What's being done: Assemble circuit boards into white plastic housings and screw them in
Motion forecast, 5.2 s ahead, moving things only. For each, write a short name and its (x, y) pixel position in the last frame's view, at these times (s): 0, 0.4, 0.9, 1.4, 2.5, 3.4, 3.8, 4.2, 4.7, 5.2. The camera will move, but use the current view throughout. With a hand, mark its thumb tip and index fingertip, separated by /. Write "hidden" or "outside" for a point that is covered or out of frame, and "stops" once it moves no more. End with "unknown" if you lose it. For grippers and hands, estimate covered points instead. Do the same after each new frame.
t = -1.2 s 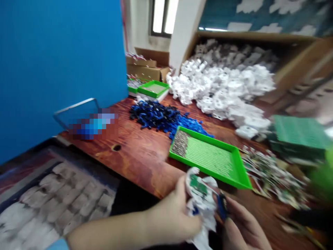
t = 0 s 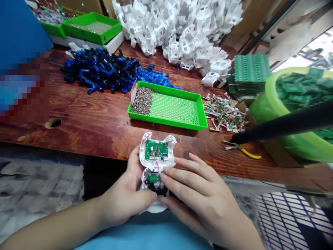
small green circuit board with wire: (154, 179) (150, 181) (155, 177) (159, 180) (162, 181) (167, 161) (172, 155) (171, 151) (170, 152) (169, 154)
white plastic housing with circuit board: (157, 169) (156, 171) (160, 169) (162, 173) (168, 172) (170, 153) (174, 147) (173, 143) (171, 143) (172, 145)
black electric screwdriver: (289, 124) (289, 124) (289, 124) (289, 124) (289, 124) (328, 110) (318, 55) (282, 49) (278, 53) (280, 53)
left hand: (160, 189)/(151, 145) (160, 178)/(156, 147) (164, 178)/(162, 147) (163, 182)/(167, 156) (164, 182)/(173, 169) (179, 160)/(176, 153) (184, 153)/(182, 151) (182, 150)/(180, 146) (182, 151)/(179, 149) (180, 153)/(177, 149)
right hand: (165, 197)/(161, 179) (166, 194)/(158, 181) (171, 189)/(162, 177) (183, 187)/(184, 170) (169, 182)/(167, 173) (283, 109)/(315, 92) (260, 66)/(264, 65) (235, 68)/(237, 68) (234, 67)/(236, 69) (232, 68)/(235, 71)

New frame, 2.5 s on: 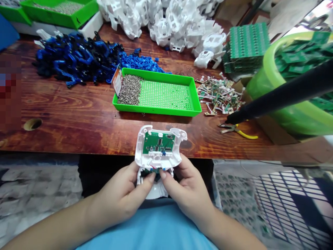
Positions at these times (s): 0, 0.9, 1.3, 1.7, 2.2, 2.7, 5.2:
small green circuit board with wire: (155, 172) (159, 151) (165, 144) (163, 141) (162, 141) stops
white plastic housing with circuit board: (158, 162) (160, 146) (165, 140) (164, 137) (162, 138) stops
black electric screwdriver: (284, 97) outside outside outside (272, 2) (274, 2) hidden
left hand: (157, 172)/(166, 158) (170, 149)/(169, 142) (175, 141)/(176, 139) (174, 137)/(173, 135) (173, 139)/(172, 138) (172, 141)/(171, 138) (174, 142)/(174, 138)
right hand: (162, 172)/(159, 163) (282, 78)/(321, 52) (255, 25)/(261, 23) (227, 35)/(230, 36) (225, 34)/(228, 38) (223, 36)/(227, 39) unknown

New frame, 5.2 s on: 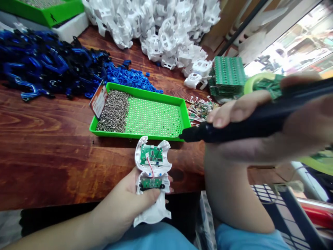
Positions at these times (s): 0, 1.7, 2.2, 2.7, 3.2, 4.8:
small green circuit board with wire: (151, 183) (128, 190) (138, 188) (135, 188) (136, 185) (135, 187)
white plastic housing with circuit board: (152, 178) (126, 183) (137, 180) stops
left hand: (167, 187)/(165, 172) (142, 195)/(137, 166) (152, 200)/(148, 164) (148, 195)/(146, 171) (149, 189)/(148, 168) (149, 191)/(147, 164)

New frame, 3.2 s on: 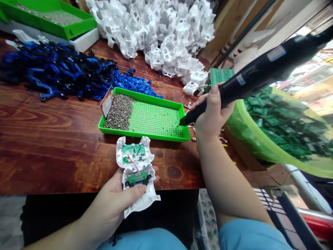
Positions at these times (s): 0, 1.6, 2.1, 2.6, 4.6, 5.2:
black electric screwdriver: (252, 76) hidden hidden (234, 130) hidden (204, 171)

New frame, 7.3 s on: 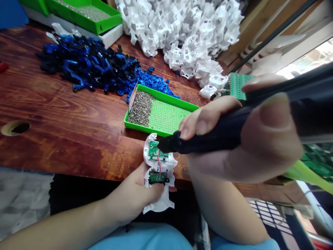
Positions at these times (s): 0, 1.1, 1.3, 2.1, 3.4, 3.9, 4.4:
black electric screwdriver: hidden (244, 123) (253, 114) (283, 80) hidden hidden (275, 121)
left hand: (172, 182)/(169, 165) (174, 183)/(170, 162) (173, 183)/(170, 164) (169, 183)/(170, 165) (165, 187)/(168, 159) (165, 186)/(169, 158) (167, 181)/(165, 164)

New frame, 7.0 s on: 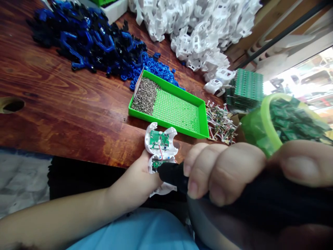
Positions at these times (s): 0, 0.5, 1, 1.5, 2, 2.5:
small green circuit board with wire: (158, 166) (163, 183) (186, 222) (182, 226) (183, 216) hidden
white plastic housing with circuit board: (161, 158) (166, 176) (199, 221) (189, 228) (186, 204) (182, 195)
black electric screwdriver: (255, 197) (303, 186) outside stops
left hand: (178, 172)/(171, 137) (177, 200)/(176, 172) outside/(199, 222) outside/(199, 215) (195, 219)/(189, 178) (183, 212)/(186, 180)
right hand: (177, 201)/(168, 162) outside (242, 230)/(222, 216) (214, 223)/(193, 207) (209, 229)/(197, 214) (206, 215)/(194, 205)

